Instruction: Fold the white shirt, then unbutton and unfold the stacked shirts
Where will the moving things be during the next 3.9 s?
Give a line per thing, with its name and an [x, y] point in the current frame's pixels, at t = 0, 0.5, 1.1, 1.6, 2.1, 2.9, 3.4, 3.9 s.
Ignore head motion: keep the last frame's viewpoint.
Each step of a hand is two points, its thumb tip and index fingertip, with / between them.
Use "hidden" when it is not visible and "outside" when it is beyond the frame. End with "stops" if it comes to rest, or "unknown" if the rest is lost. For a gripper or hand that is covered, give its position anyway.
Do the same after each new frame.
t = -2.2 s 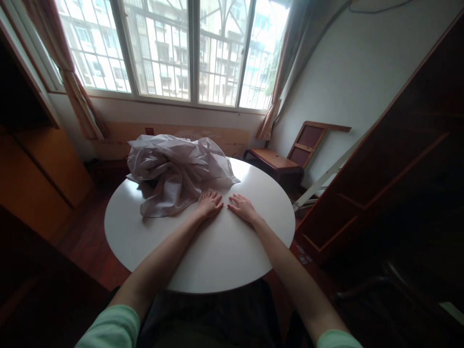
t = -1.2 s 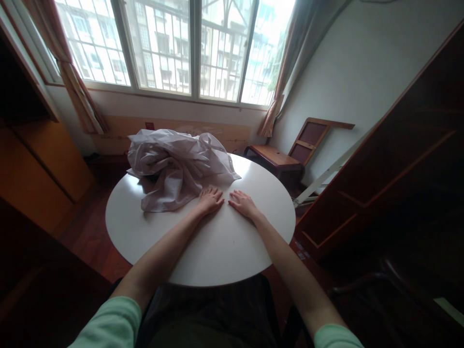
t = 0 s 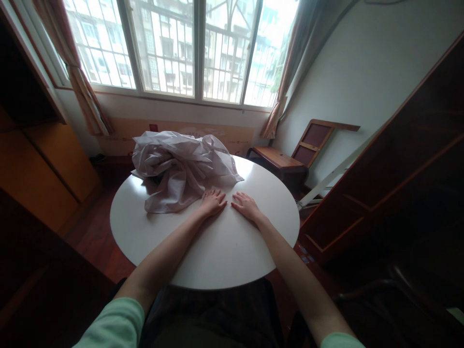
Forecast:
left hand: [227, 202]/[226, 197] [226, 201]/[226, 198] [218, 190]/[222, 191] [220, 191]/[221, 195] [221, 192]/[222, 196] [215, 200]/[218, 198] [215, 193]/[217, 194] [211, 189]/[213, 188]
right hand: [231, 203]/[232, 196] [231, 203]/[232, 196] [234, 200]/[233, 195] [212, 219]/[203, 212] [206, 223]/[196, 215] [192, 215]/[192, 217] [191, 216]/[189, 215] [202, 202]/[203, 205]

